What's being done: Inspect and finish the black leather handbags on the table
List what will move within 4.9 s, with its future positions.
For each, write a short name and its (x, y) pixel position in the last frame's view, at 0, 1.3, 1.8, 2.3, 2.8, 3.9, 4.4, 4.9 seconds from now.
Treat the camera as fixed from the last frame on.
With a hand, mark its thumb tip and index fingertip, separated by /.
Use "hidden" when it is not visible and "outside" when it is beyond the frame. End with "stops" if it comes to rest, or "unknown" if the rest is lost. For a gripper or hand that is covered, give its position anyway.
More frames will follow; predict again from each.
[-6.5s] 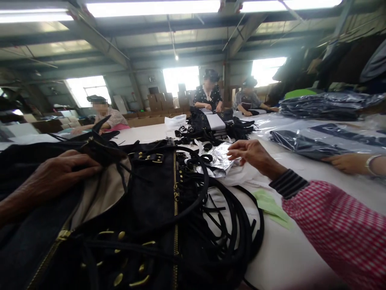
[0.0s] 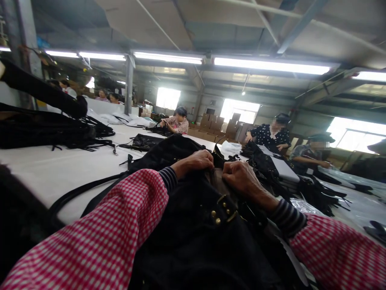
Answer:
black leather handbag with gold hardware: (202, 222) (208, 209) (204, 218) (206, 222) (216, 220) (207, 219) stops
left hand: (212, 169)/(211, 170) (212, 172)/(216, 170) (217, 166)/(217, 167) (216, 171)/(216, 170) (220, 171)/(217, 170) (223, 170)/(225, 169) stops
right hand: (228, 176)/(227, 179) (221, 176)/(222, 181) (229, 175)/(223, 177) (248, 187)/(233, 180) (239, 188)/(236, 188) (229, 164)/(230, 170) (226, 167)/(225, 171) (225, 168)/(224, 172)

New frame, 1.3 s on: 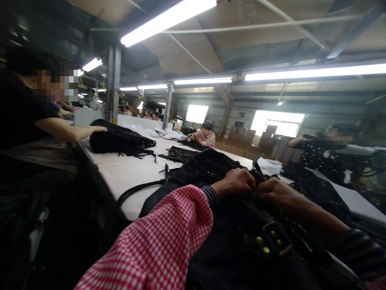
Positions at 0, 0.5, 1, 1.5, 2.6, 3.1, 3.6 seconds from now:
black leather handbag with gold hardware: (247, 234) (243, 244) (248, 249) (261, 249) (249, 245) stops
left hand: (251, 191)/(255, 191) (257, 186)/(256, 187) (256, 191)/(255, 190) (262, 192)/(257, 191) (266, 191)/(267, 190) stops
right hand: (262, 198)/(264, 204) (273, 199)/(265, 200) (303, 218)/(280, 205) (292, 217)/(287, 216) (275, 186)/(274, 192) (270, 189)/(268, 193) (269, 189)/(267, 194)

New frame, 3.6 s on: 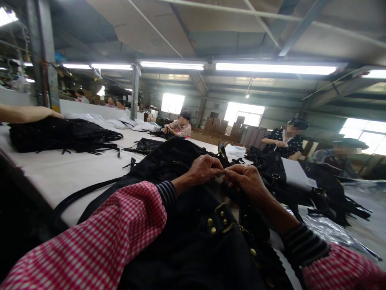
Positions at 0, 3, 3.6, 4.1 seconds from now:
black leather handbag with gold hardware: (205, 226) (201, 217) (216, 228) (221, 237)
left hand: (222, 172)/(223, 174) (219, 174)/(219, 175) (212, 177)/(220, 152) (219, 195)/(220, 174)

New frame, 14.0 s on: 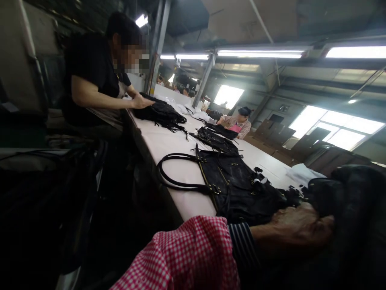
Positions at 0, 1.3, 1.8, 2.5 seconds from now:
black leather handbag with gold hardware: (353, 226) hidden hidden (219, 130)

